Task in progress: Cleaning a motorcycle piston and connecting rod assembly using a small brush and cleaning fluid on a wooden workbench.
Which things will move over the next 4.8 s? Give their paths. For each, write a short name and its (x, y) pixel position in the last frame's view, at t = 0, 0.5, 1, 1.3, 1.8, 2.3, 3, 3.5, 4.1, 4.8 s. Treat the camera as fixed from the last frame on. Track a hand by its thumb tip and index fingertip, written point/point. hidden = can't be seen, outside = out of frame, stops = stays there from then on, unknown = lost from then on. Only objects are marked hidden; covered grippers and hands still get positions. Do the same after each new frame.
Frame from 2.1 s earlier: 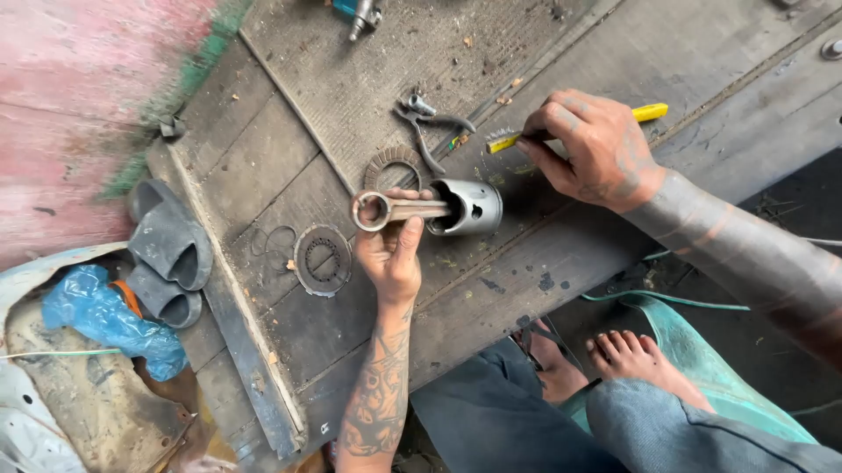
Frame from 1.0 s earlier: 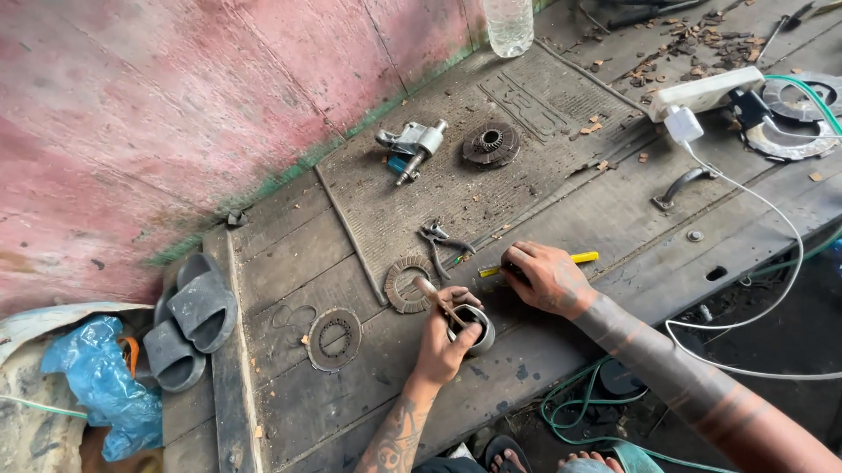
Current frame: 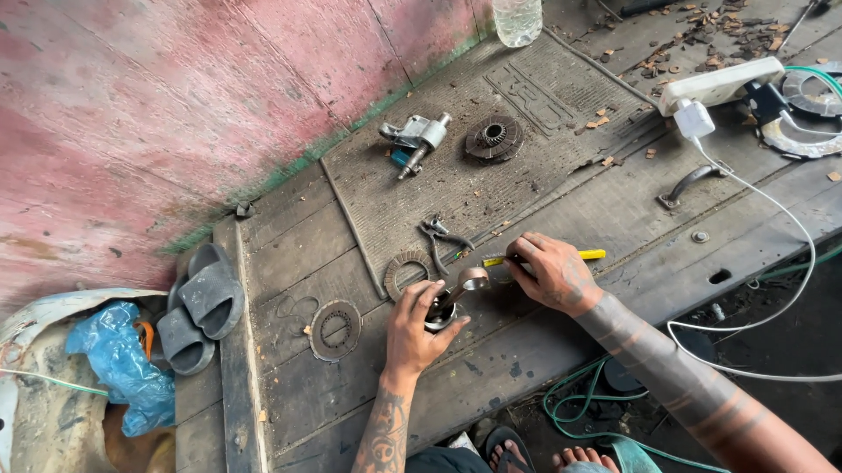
silver piston with connecting rod: (443, 304) (449, 302) (457, 297) (454, 294) (458, 295) (462, 301) (452, 297) (451, 296) (446, 298) (467, 303)
small yellow wire brush: (543, 259) (547, 245) (543, 240) (541, 242) (524, 246) (514, 294) (507, 292) (517, 285) (508, 294) (556, 299)
left hand: (467, 317)/(442, 281) (468, 317)/(435, 277) (473, 317)/(445, 275) (472, 313)/(451, 274) (468, 317)/(448, 275) (473, 320)/(458, 285) (467, 309)/(443, 279) (466, 308)/(443, 276) (463, 313)/(439, 275) (474, 331)/(449, 297)
right hand: (505, 261)/(515, 259) (520, 250)/(517, 243) (513, 248)/(511, 244) (512, 250)/(509, 245) (516, 246)/(513, 238) (511, 302)/(503, 291) (508, 303)/(505, 300) (525, 300)/(510, 291) (513, 308)/(507, 302) (535, 301)/(525, 278)

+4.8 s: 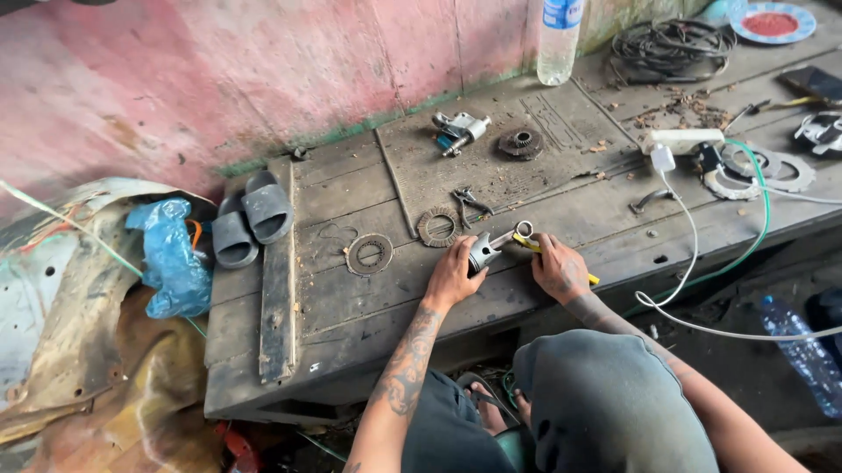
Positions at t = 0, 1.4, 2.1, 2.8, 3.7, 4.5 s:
silver piston with connecting rod: (488, 247) (468, 267) (470, 255) (461, 253) (436, 135) (384, 148)
small yellow wire brush: (553, 258) (558, 250) (555, 250) (549, 242) (547, 103) (442, 132)
left hand: (488, 270)/(477, 238) (471, 315)/(442, 257) (472, 267)/(466, 225) (467, 270)/(442, 242) (447, 152)/(391, 111) (366, 144)/(362, 104)
right hand: (536, 258)/(533, 238) (542, 247)/(548, 237) (539, 250)/(546, 242) (540, 248)/(539, 236) (556, 75)/(545, 83) (447, 126)/(443, 131)

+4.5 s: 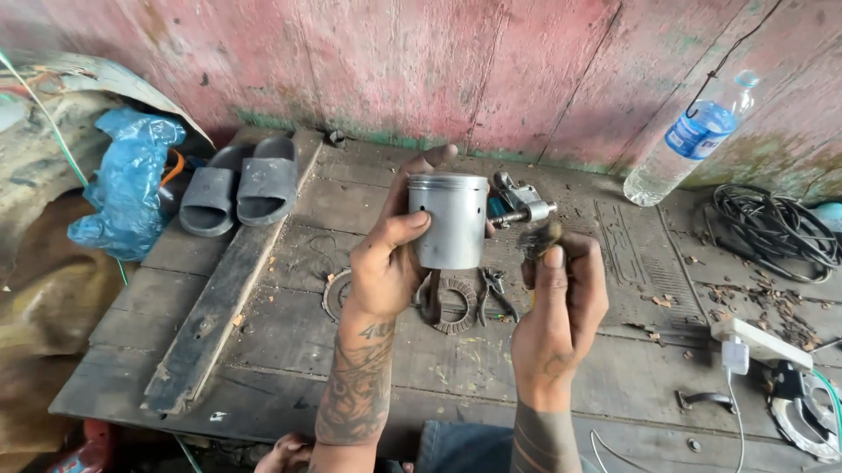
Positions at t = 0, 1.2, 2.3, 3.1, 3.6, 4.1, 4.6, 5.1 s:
silver piston with connecting rod: (447, 234) (493, 257) (495, 251) (475, 260) (454, 271) (477, 296) (493, 281) (494, 277)
small yellow wire brush: (542, 256) (533, 305) (564, 279) (561, 264) (549, 290) (576, 283) (584, 301) (549, 302)
left hand: (425, 218)/(446, 153) (473, 222)/(500, 190) (483, 214)/(509, 192) (458, 261)/(488, 194) (447, 332)/(459, 222) (503, 345)/(511, 228) (514, 328)/(513, 215) (512, 322)/(516, 215)
right hand: (557, 256)/(541, 251) (522, 301)/(518, 297) (521, 278)/(527, 275) (547, 256)/(551, 255) (537, 286)/(529, 284) (534, 264)/(539, 273) (554, 304)/(559, 306) (525, 299)/(529, 312)

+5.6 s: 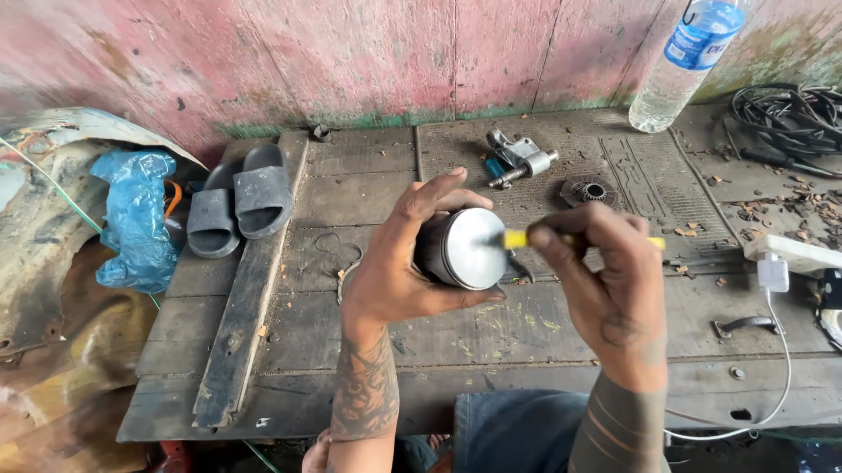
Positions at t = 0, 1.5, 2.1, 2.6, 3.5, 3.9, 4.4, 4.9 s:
silver piston with connecting rod: (463, 250) (488, 226) (476, 233) (479, 244) (447, 218) (403, 227) (415, 238) (415, 236)
small yellow wire brush: (574, 240) (559, 238) (563, 254) (559, 237) (537, 271) (515, 289) stops
left hand: (495, 294)/(456, 175) (451, 215)/(467, 152) (493, 223)/(491, 172) (465, 199)/(473, 154) (411, 202)/(420, 152) (346, 219)/(365, 166) (382, 238)/(368, 184) (384, 239)/(366, 191)
right hand: (531, 236)/(537, 242) (550, 229)/(554, 234) (546, 249)/(554, 254) (549, 235)/(556, 240) (525, 280)/(516, 261) (511, 303)/(496, 283) (494, 284)/(479, 268) (494, 290)/(480, 274)

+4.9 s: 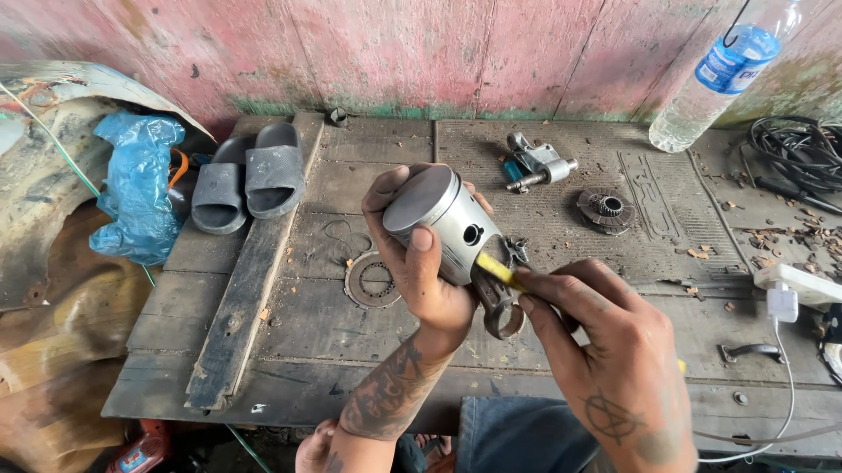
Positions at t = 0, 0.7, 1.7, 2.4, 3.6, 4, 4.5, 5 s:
silver piston with connecting rod: (455, 234) (456, 232) (434, 231) (421, 239) (416, 237) (414, 237) (411, 234) (406, 233)
small yellow wire brush: (546, 296) (574, 301) (576, 310) (527, 308) (534, 303) (548, 316) (527, 300) (497, 295)
left hand: (426, 234)/(406, 181) (432, 224)/(412, 175) (401, 226)/(390, 172) (384, 247)/(371, 199) (389, 251)/(364, 205) (387, 249)/(361, 205) (384, 246)/(359, 202) (371, 238)/(352, 195)
right hand: (527, 297)/(512, 279) (531, 303)/(518, 289) (521, 317)/(507, 300) (510, 316)/(497, 290) (508, 302)/(495, 284) (518, 314)/(501, 296) (505, 308)/(498, 289) (482, 302)/(474, 280)

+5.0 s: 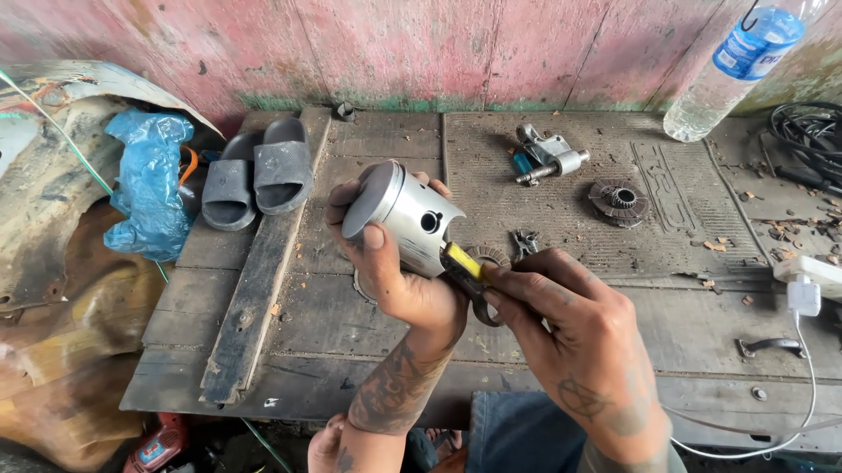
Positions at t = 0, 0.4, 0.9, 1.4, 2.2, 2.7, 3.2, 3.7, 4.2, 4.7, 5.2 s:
silver piston with connecting rod: (413, 227) (429, 223) (431, 219) (432, 212) (434, 221) (477, 229) (492, 282) (477, 304) (337, 295) (368, 289) (520, 273)
small yellow wire brush: (507, 290) (532, 295) (539, 300) (590, 274) (583, 348) (605, 355) (612, 320) (548, 319) (612, 271) (558, 270) (658, 282)
left hand: (378, 233)/(358, 190) (388, 218)/(377, 181) (390, 209)/(384, 176) (375, 191)/(406, 164) (416, 230)/(402, 175) (472, 237)/(455, 184) (523, 343)/(472, 259) (524, 359)/(452, 297) (274, 366)/(247, 276) (284, 371)/(261, 256) (520, 287)/(521, 209)
right hand: (491, 297)/(483, 274) (513, 297)/(501, 283) (518, 301)/(503, 287) (568, 283)/(575, 270) (529, 342)/(507, 332) (546, 347)/(528, 344) (529, 317)/(535, 318) (547, 327)/(534, 331) (585, 281)/(588, 269) (533, 278)/(524, 271) (598, 261)/(619, 279)

